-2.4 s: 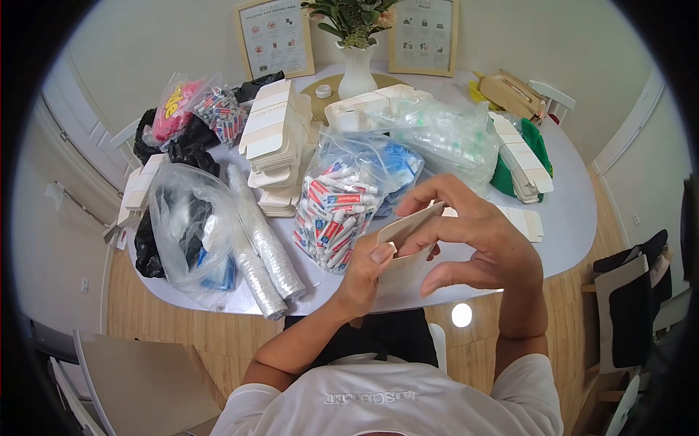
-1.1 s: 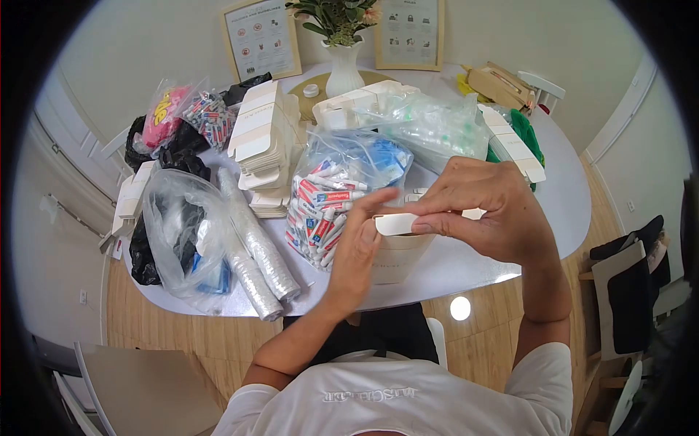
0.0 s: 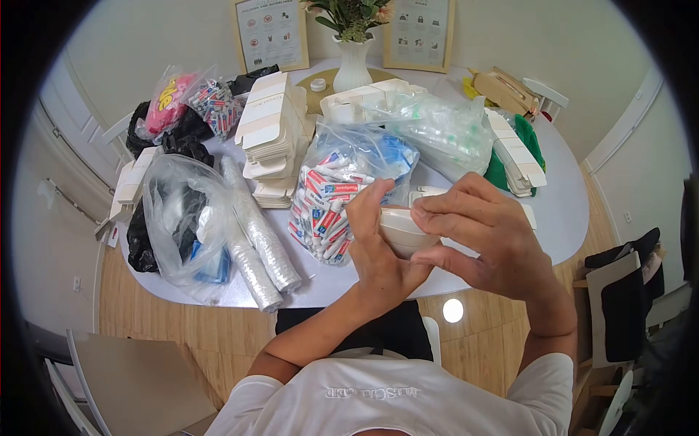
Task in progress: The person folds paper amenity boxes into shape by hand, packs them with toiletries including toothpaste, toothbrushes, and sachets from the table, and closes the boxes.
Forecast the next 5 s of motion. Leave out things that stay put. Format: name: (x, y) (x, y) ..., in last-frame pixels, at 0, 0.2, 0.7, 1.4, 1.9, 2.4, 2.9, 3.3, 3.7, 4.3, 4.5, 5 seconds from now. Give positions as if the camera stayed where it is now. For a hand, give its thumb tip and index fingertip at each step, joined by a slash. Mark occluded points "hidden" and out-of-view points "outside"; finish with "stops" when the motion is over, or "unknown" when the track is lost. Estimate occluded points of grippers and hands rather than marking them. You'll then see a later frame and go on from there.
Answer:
cream paper Guest Kit box: (406, 232) (403, 232) (408, 228) (130, 163) (127, 179) (120, 188) stops
cream paper Guest Kit box: (472, 207) (472, 207) (472, 207) (472, 207) (472, 207) (472, 207) (474, 216) (476, 207) (471, 217) (261, 111) (167, 64) (182, 72)
left hand: (436, 229)/(379, 183) (434, 230)/(401, 210) (426, 249)/(384, 219) (121, 219)/(110, 203) (116, 193)/(112, 205) (104, 168)/(98, 162) (281, 197)/(287, 178) (336, 196)/(343, 173) (343, 199)/(353, 180) (288, 115)/(305, 102) (209, 57)/(221, 39) (172, 53)/(228, 28)
right hand: (425, 258)/(427, 226) (423, 259)/(426, 225) (420, 229)/(417, 222) (340, 147)/(334, 106) (376, 198)/(368, 172) (469, 177)/(462, 158) (461, 235)/(454, 187) (460, 233)/(455, 181) (478, 239)/(467, 197) (347, 207)/(297, 181) (296, 107)/(294, 72) (284, 104)/(282, 67)

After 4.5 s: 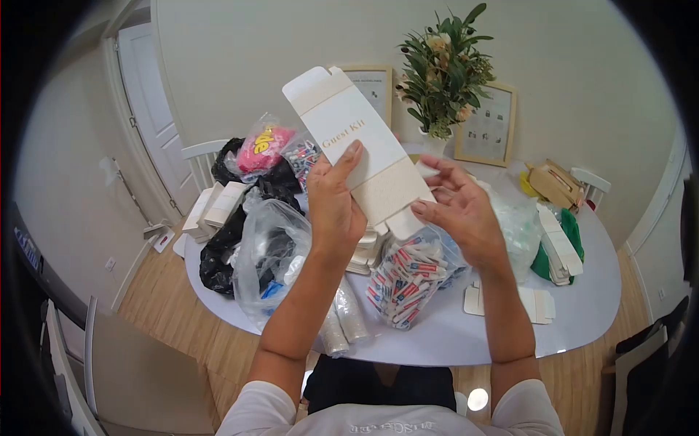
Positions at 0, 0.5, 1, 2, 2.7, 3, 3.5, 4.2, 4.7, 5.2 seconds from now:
cream paper Guest Kit box: (356, 150) (353, 157) (363, 162) (355, 161) (366, 170) (367, 175) (359, 160) (361, 161) (348, 162) (347, 167)
left hand: (359, 144)/(364, 129) (323, 125)/(365, 118) (332, 131)/(371, 128) (365, 126)/(375, 140) (377, 150)/(380, 134) (379, 154)/(383, 142) (382, 153)/(389, 142) (384, 154)/(389, 146) (367, 145)/(366, 143) (358, 145)/(362, 146)
right hand: (419, 204)/(416, 175) (407, 198)/(402, 165) (399, 198)/(405, 160) (390, 212)/(397, 185) (409, 202)/(398, 181) (404, 221)/(398, 194) (402, 195)/(412, 186) (387, 205)/(402, 197) (405, 185)/(411, 175) (405, 182)/(408, 169)

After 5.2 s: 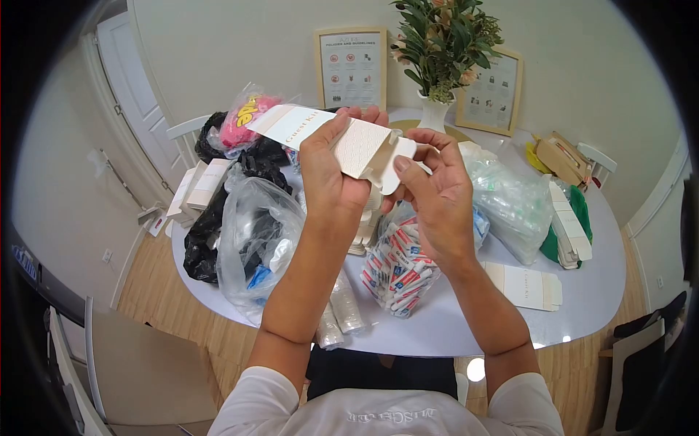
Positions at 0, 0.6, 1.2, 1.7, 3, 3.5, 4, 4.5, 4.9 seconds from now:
cream paper Guest Kit box: (328, 137) (324, 130) (334, 139) (324, 134) (323, 104) (331, 112) (344, 138) (366, 105) (340, 131)
left hand: (344, 109)/(350, 110) (347, 105)/(347, 105) (336, 94)/(342, 106) (352, 97)/(351, 112) (360, 88)/(371, 83) (363, 97)/(371, 94) (362, 97)/(370, 93) (415, 111)/(397, 110) (344, 106)/(346, 100)
right hand: (404, 154)/(408, 137) (385, 188)/(380, 173) (403, 168)/(409, 155) (403, 192)/(401, 181) (404, 170)/(396, 159) (385, 174)/(428, 132) (381, 182)/(383, 163) (416, 166)/(419, 147) (427, 160)/(424, 142)

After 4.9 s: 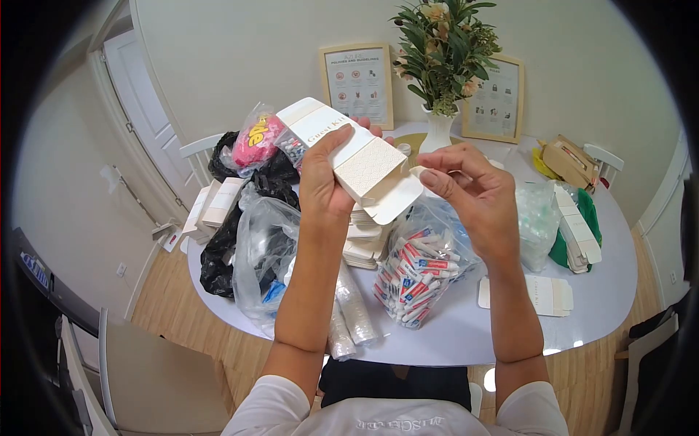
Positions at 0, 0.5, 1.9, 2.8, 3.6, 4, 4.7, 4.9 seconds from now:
cream paper Guest Kit box: (345, 153) (356, 149) (335, 142) (348, 144) (336, 224) (311, 305) (388, 306) (373, 311)
left hand: (348, 128)/(351, 121) (370, 133)/(376, 121) (355, 133)/(352, 112) (376, 139)/(375, 117) (310, 205)/(338, 153) (275, 291)/(303, 255) (405, 296)/(410, 266) (385, 304)/(399, 266)
right hand: (427, 177)/(424, 160) (401, 194)/(422, 168) (413, 178)/(414, 169) (398, 190)/(426, 164) (396, 266)/(384, 249) (371, 362)/(355, 348) (458, 190)/(460, 177) (455, 180)/(459, 167)

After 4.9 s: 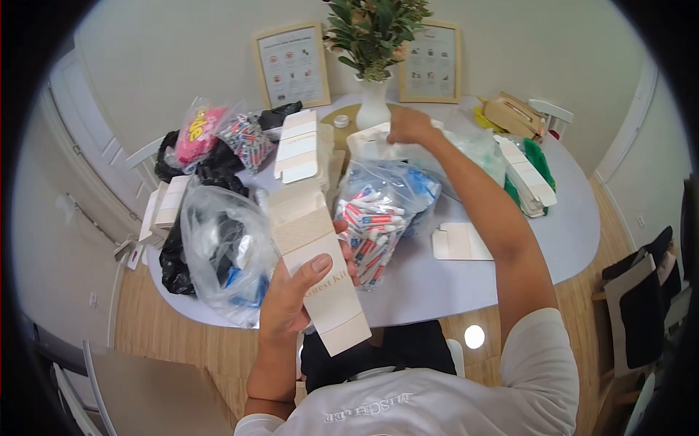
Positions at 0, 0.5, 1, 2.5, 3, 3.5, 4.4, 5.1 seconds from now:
cream paper Guest Kit box: (319, 270) (311, 269) (300, 264) (301, 166) (310, 200) (317, 205) (172, 275) (226, 344)
wrapped toothbrush: (406, 142) (331, 113) (251, 164) (316, 136) hidden hidden hidden hidden
mini toothpaste tube: hidden hidden hidden hidden (378, 184) (380, 161) hidden hidden
left hand: (326, 258)/(338, 224) (318, 258)/(346, 238) (328, 275)/(332, 236) (332, 188)/(313, 156) (348, 221)/(329, 190) (349, 221)/(330, 190) (202, 261)/(187, 249) (249, 345)/(224, 313)
right hand: (392, 141)/(396, 127) (341, 114)/(341, 123) (276, 172)/(225, 162) (326, 148)/(325, 139) (384, 194)/(373, 191) (406, 149)/(405, 136) (205, 229)/(207, 227) (227, 275)/(222, 269)

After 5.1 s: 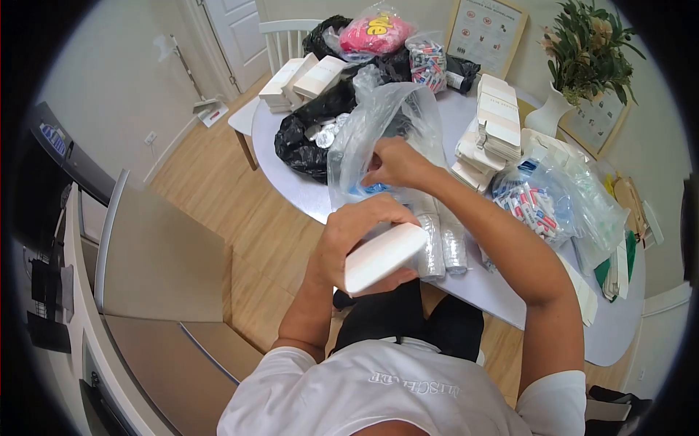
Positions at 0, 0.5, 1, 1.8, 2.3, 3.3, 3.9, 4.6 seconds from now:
cream paper Guest Kit box: (382, 257) (375, 223) (374, 195) (386, 212) (387, 226) (380, 233) (321, 236) (302, 221)
blue sachet: (374, 183) (394, 133) (456, 163) (403, 181) (401, 177) (383, 205) hidden hidden
large clear plastic bag of blue sachets: (382, 142) (383, 141) (379, 128) (379, 128) (379, 128) (379, 128) (385, 147) (368, 149)
left hand: (409, 271)/(411, 223) (407, 244)/(391, 194) (409, 218)/(392, 174) (421, 247)/(408, 199) (415, 270)/(419, 206) (419, 257)/(414, 214) (349, 247)/(346, 216) (319, 216)/(322, 192)
right hand: (372, 178)/(368, 169) (392, 137)/(398, 126) (472, 161)/(463, 149) (426, 172)/(419, 155) (426, 174)/(416, 144) (399, 203)/(408, 197) (365, 141)/(366, 141) (314, 108)/(324, 98)

